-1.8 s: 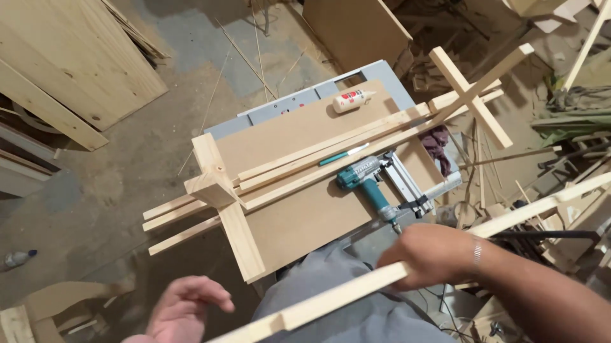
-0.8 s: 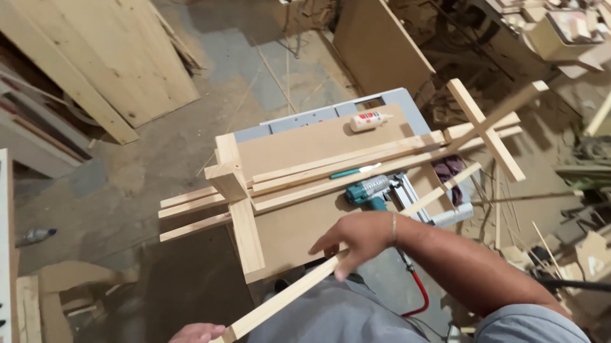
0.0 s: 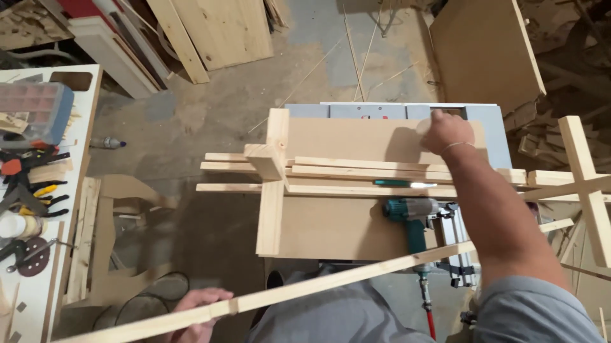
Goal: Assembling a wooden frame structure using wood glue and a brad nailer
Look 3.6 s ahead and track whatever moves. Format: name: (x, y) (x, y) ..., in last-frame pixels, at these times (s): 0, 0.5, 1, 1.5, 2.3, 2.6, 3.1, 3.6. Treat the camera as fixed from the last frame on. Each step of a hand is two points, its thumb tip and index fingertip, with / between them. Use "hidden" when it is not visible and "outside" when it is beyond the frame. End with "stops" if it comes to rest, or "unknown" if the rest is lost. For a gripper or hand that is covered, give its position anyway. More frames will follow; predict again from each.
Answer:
long notched wooden strip: (339, 279) (315, 275) (276, 298) (305, 304) (294, 303) (295, 303) (299, 304) (292, 309)
white glue bottle: (429, 130) (375, 195) (273, 317) (226, 322) (187, 339) outside outside outside
left hand: (198, 327)/(216, 301) (200, 307)/(215, 285) (197, 319)/(210, 296) (203, 334)/(206, 310) (202, 328)/(202, 308) (200, 330)/(204, 308) (201, 330)/(205, 309) (200, 333)/(204, 313)
right hand: (429, 133)/(437, 122) (412, 264)/(414, 249) (295, 301)/(311, 280) (255, 309)/(282, 284) (228, 308)/(253, 291) (228, 308)/(252, 294) (234, 307)/(258, 295) (222, 316)/(245, 306)

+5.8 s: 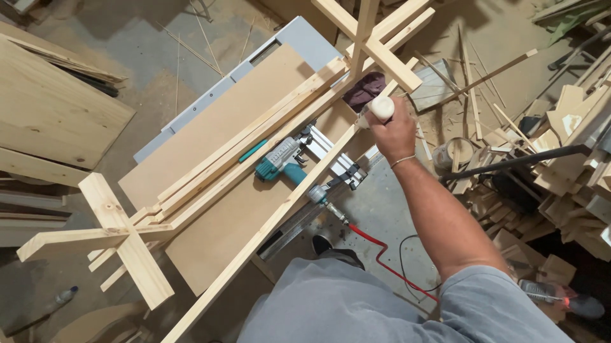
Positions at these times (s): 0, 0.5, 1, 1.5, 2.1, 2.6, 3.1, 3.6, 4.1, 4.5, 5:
long notched wooden strip: hidden hidden hidden (263, 253) (255, 262) (255, 261) (250, 264) (244, 270) stops
white glue bottle: (378, 111) (377, 117) (325, 77) (243, 78) (240, 80) (223, 126) (217, 126) stops
right hand: (368, 113)/(384, 104) (371, 118)/(383, 105) (321, 74)/(324, 69) (235, 98)/(243, 97) (234, 103)/(244, 97) (222, 125)/(222, 120) (232, 152)/(255, 145) (195, 200)/(210, 190) (206, 194)/(223, 179) (215, 174)/(243, 169) (241, 141)/(238, 136)

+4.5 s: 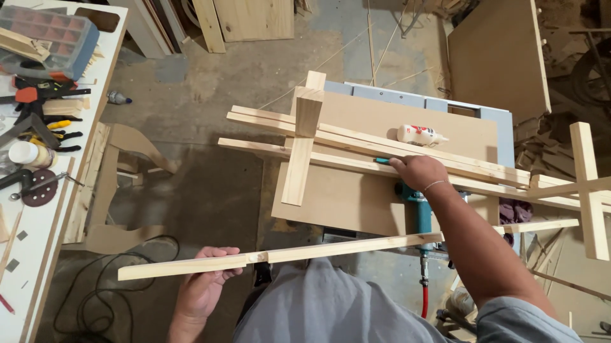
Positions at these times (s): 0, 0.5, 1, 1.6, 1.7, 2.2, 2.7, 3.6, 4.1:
long notched wooden strip: (355, 247) (351, 246) (348, 244) (352, 245) (353, 245) (342, 247) (336, 246) (345, 231) (343, 250)
teal-handled knife: (386, 161) (386, 161) (386, 161) (386, 161) (375, 161) (368, 153) (356, 150) (399, 297) (294, 316)
left hand: (219, 271)/(224, 257) (216, 270)/(222, 255) (214, 268)/(220, 254) (214, 270)/(220, 256) (214, 269)/(220, 255) (220, 267)/(224, 253) (226, 264)/(228, 251) (220, 240)/(226, 234) (228, 269)/(237, 249)
right hand: (391, 159)/(404, 174) (428, 157)/(423, 150) (441, 151)/(437, 150) (394, 161)/(399, 157) (390, 161)/(394, 159) (366, 154)/(374, 150) (359, 153)/(365, 151) (397, 287)/(386, 278) (278, 329)/(282, 319)

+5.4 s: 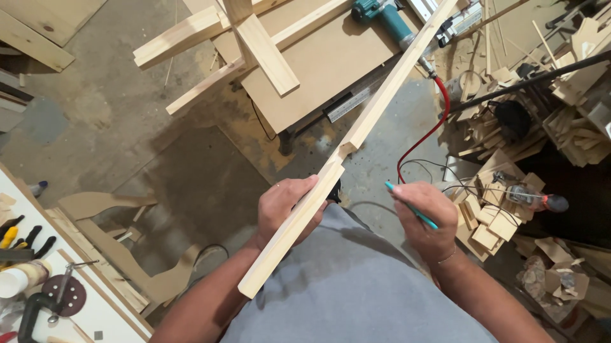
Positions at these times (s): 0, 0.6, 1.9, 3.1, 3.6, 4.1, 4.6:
long notched wooden strip: (387, 92) (391, 89) (409, 91) (439, 95) (454, 68) (402, 43) (398, 39)
teal-handled knife: (396, 192) (408, 177) (327, 177) (430, 200) (470, 216) (427, 192) (419, 190)
left hand: (324, 199)/(317, 179) (325, 201)/(318, 181) (299, 209)/(316, 194) (320, 224)/(318, 214) (333, 222)/(330, 210) (332, 213)/(328, 200) (328, 217)/(322, 203)
right hand: (393, 198)/(390, 193) (406, 188)/(403, 180) (339, 200)/(333, 196) (437, 207)/(432, 201) (480, 234)/(475, 225) (435, 210)/(428, 188) (419, 197)/(404, 187)

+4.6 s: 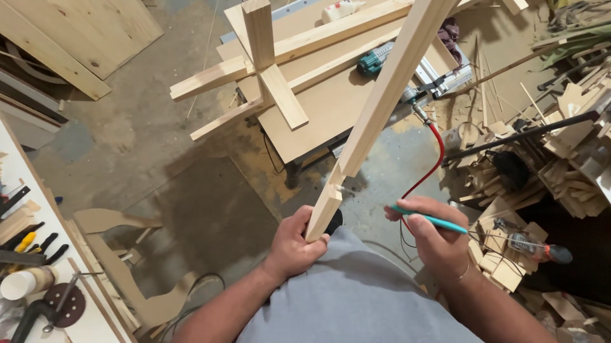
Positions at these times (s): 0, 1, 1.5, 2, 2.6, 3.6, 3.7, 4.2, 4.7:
long notched wooden strip: (390, 88) (416, 100) (390, 93) (388, 93) (385, 86) (380, 89) (378, 90) (392, 91) (405, 95)
teal-handled knife: (405, 211) (409, 223) (414, 216) (411, 191) (393, 194) (404, 184) (399, 188) (406, 185) (414, 191)
right hand: (404, 217)/(392, 207) (421, 231)/(409, 219) (424, 223)/(410, 210) (411, 195)/(402, 184) (388, 206)/(387, 194) (411, 187)/(402, 176) (409, 189)/(401, 178) (410, 185)/(402, 177) (419, 192)/(414, 185)

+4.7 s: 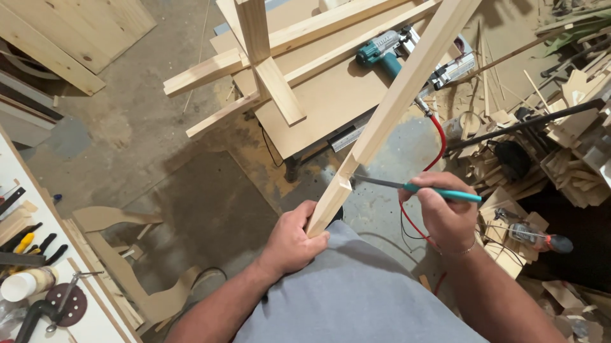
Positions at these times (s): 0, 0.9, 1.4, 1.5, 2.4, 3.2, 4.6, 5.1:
long notched wooden strip: (406, 88) (393, 85) (395, 75) (398, 73) (480, 113) (506, 114) (426, 111) (421, 100)
teal-handled knife: (415, 189) (397, 201) (393, 199) (405, 197) (407, 155) (395, 117) (404, 235) (599, 140)
left hand: (326, 235)/(323, 213) (320, 233)/(323, 216) (317, 234)/(313, 221) (317, 235)/(310, 223) (317, 239)/(313, 223) (318, 247)/(315, 228) (313, 258)/(319, 248) (277, 259)/(282, 245)
right hand: (421, 189)/(415, 183) (393, 204)/(389, 203) (391, 206)/(388, 200) (408, 204)/(403, 194) (400, 145)/(404, 152) (386, 130)/(385, 134) (405, 255)/(403, 231) (610, 122)/(586, 109)

